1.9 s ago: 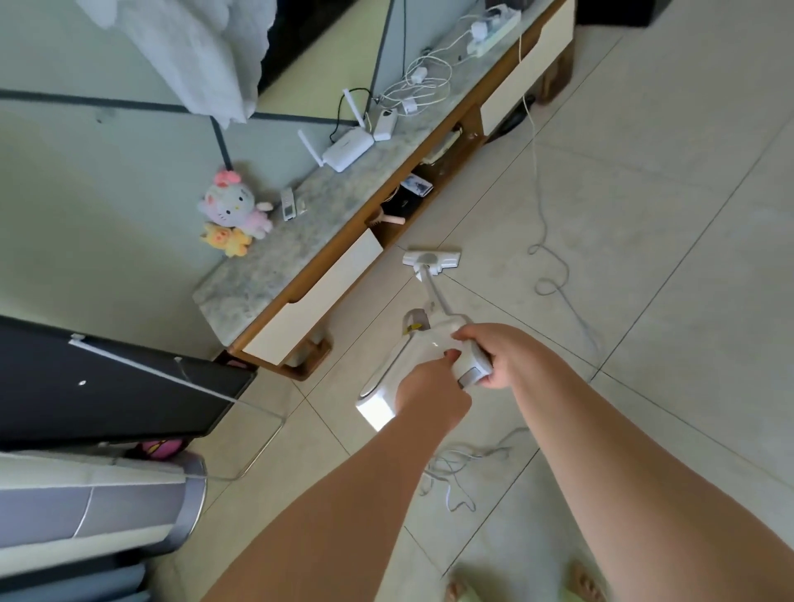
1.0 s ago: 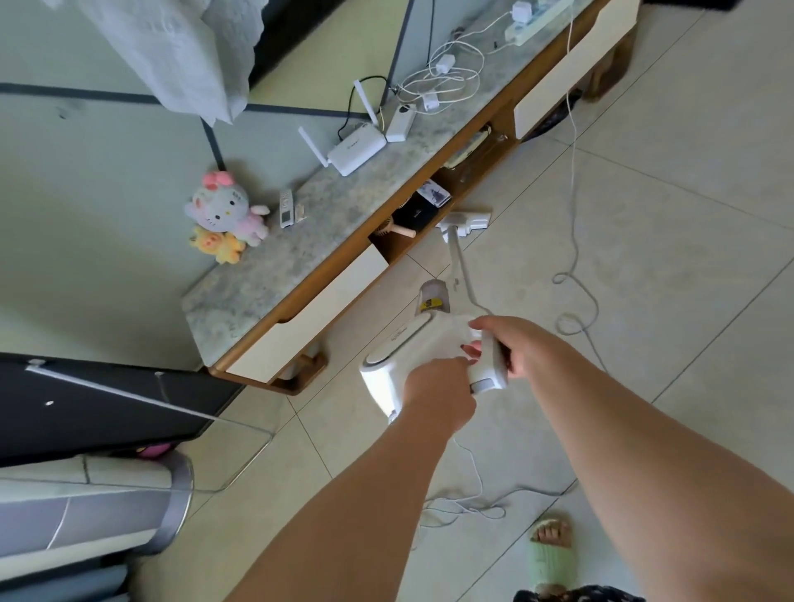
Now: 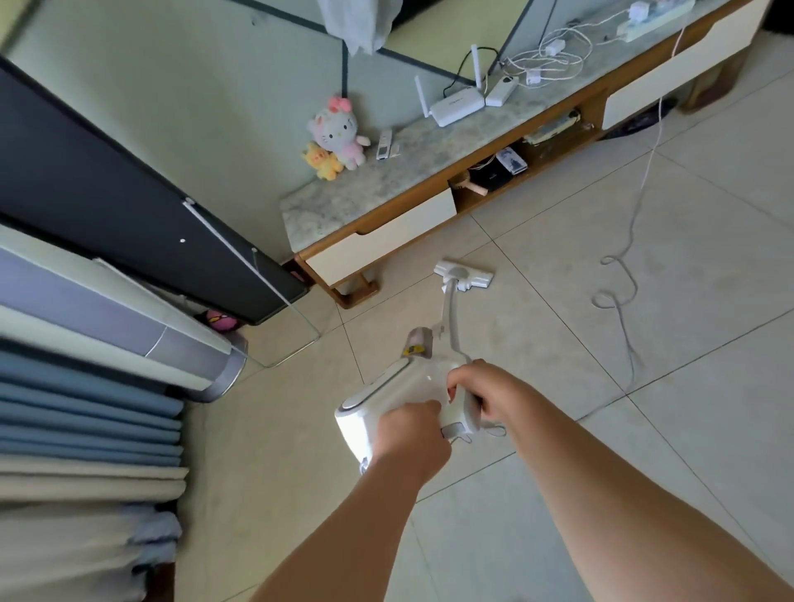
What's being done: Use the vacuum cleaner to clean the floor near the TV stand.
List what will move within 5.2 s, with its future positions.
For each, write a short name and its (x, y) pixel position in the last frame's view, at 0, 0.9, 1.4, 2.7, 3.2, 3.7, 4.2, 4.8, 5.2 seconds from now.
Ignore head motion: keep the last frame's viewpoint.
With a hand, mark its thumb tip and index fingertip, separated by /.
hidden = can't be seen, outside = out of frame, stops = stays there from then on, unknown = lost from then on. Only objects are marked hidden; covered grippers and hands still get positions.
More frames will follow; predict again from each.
white stick vacuum cleaner: (416, 376) (422, 330) (412, 330) (365, 354) (369, 367) (389, 398) (447, 318) (503, 194) (503, 151)
left hand: (435, 428)/(442, 422) (448, 369)/(456, 360) (437, 362)/(442, 345) (380, 388)/(388, 381) (381, 421)/(387, 416) (387, 473)/(399, 463) (442, 378)/(454, 373) (507, 230)/(516, 230) (509, 177)/(516, 178)
right hand: (448, 396)/(450, 379) (462, 339)/(458, 339) (453, 338)/(449, 336) (401, 359)/(398, 359) (415, 385)/(417, 381) (439, 444)/(439, 436) (487, 370)/(499, 365) (532, 226)/(533, 228) (531, 180)/(540, 177)

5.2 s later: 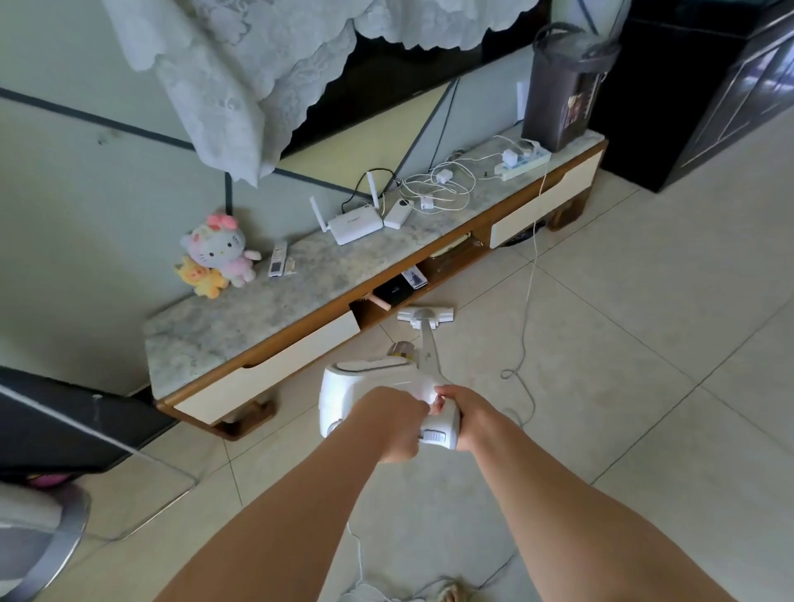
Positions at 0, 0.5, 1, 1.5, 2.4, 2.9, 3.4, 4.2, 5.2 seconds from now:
white stick vacuum cleaner: (399, 376) (447, 335) (619, 319) (768, 283) outside (786, 141) outside outside outside
left hand: (407, 429)/(415, 424) (460, 387)/(471, 381) (620, 379)/(630, 375) (770, 325)/(778, 330) outside outside outside outside outside
right hand: (432, 400)/(441, 402) (492, 368)/(498, 362) (653, 363)/(663, 370) (786, 333)/outside outside outside outside outside outside

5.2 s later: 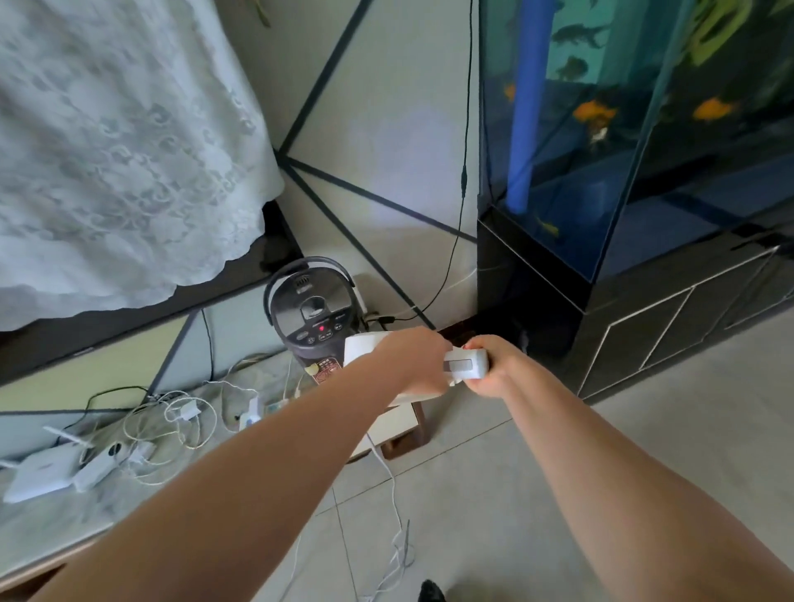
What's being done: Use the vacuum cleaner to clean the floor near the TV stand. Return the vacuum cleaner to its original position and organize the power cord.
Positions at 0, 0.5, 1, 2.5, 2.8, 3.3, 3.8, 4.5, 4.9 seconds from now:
white stick vacuum cleaner: (428, 367) (407, 288) (389, 273) (409, 230) (424, 222) (416, 214) (440, 210) (460, 200) (448, 193)
white power cord: (397, 540) (397, 540) (397, 540) (397, 540) (397, 540) (397, 540) (408, 292) (390, 270) (391, 185)
left hand: (446, 379)/(448, 369) (404, 267)/(401, 271) (376, 247)/(376, 253) (430, 157)/(430, 183) (415, 141)/(426, 161) (377, 238)/(373, 238) (421, 275)/(419, 278) (392, 234)/(388, 239) (395, 158)/(391, 155)
right hand: (459, 354)/(461, 347) (442, 241)/(439, 247) (419, 251)/(423, 254) (427, 152)/(413, 180) (419, 149)/(414, 172) (415, 142)/(415, 149) (404, 156)/(415, 159) (446, 169)/(448, 168) (399, 121)/(410, 159)

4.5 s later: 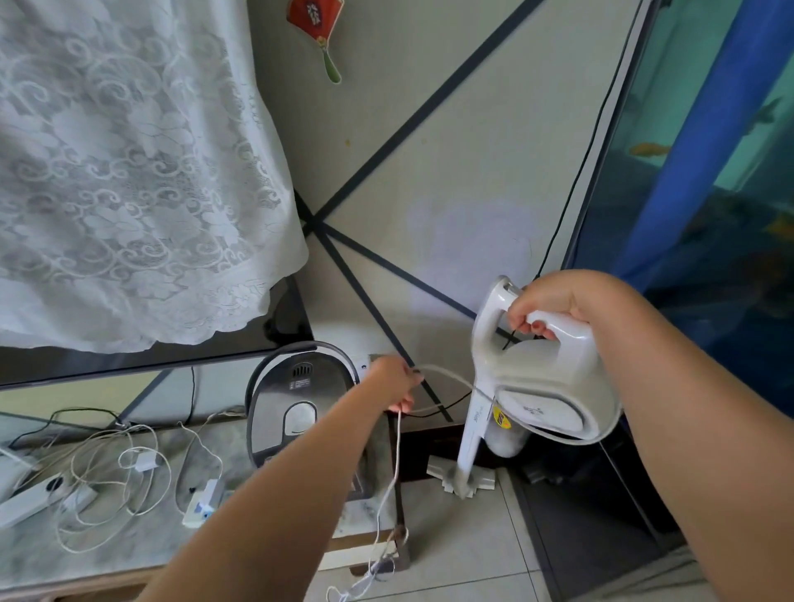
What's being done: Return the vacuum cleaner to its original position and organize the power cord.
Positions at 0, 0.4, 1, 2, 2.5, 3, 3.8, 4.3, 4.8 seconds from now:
white stick vacuum cleaner: (527, 385) (513, 382) (495, 384) (516, 389) (526, 397) (545, 389) (538, 386) (545, 376) (545, 372)
white power cord: (398, 447) (425, 382) (456, 388) (450, 357) (481, 354) (494, 348) (518, 320) (513, 303) (506, 285)
left hand: (418, 380)/(411, 384) (449, 298)/(445, 284) (453, 222)/(448, 222) (431, 257)/(442, 269) (425, 271)/(429, 271) (433, 400)/(435, 406) (479, 242)/(482, 249) (488, 466)/(491, 451) (440, 287)/(445, 297)
right hand: (517, 331)/(521, 330) (467, 260)/(469, 304) (448, 314)/(447, 307) (470, 341)/(465, 319) (489, 329)/(483, 316) (513, 324)/(505, 306) (491, 283)/(492, 299) (501, 308)/(505, 302) (513, 312)/(523, 313)

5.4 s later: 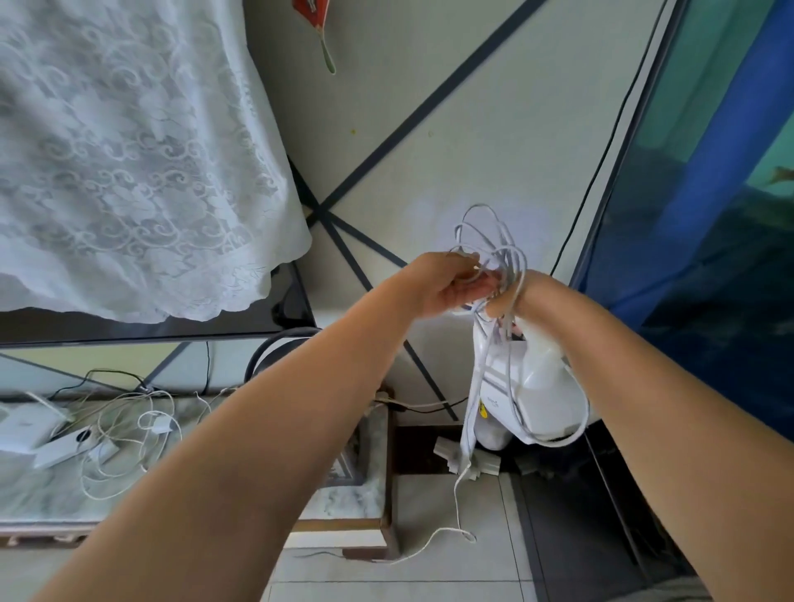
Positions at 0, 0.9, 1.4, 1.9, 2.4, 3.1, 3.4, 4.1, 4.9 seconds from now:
white stick vacuum cleaner: (521, 391) (472, 329) (486, 272) (513, 286) (508, 288) (510, 277) (515, 271) (512, 275) (510, 277)
white power cord: (494, 273) (492, 293) (516, 237) (531, 264) (517, 258) (510, 226) (494, 218) (495, 222) (499, 242)
left hand: (470, 271)/(478, 277) (482, 323)/(471, 303) (483, 269)/(464, 262) (496, 285)/(491, 277) (496, 278)/(488, 270) (519, 241)/(504, 228) (475, 207)/(479, 220) (478, 227)/(467, 226) (515, 235)/(495, 223)
right hand: (490, 306)/(493, 313) (513, 250)/(464, 252) (489, 200)/(482, 210) (526, 228)/(506, 237) (536, 218)/(508, 223) (504, 209)/(500, 211) (513, 204)/(515, 203) (497, 204)/(500, 200) (506, 200)/(494, 193)

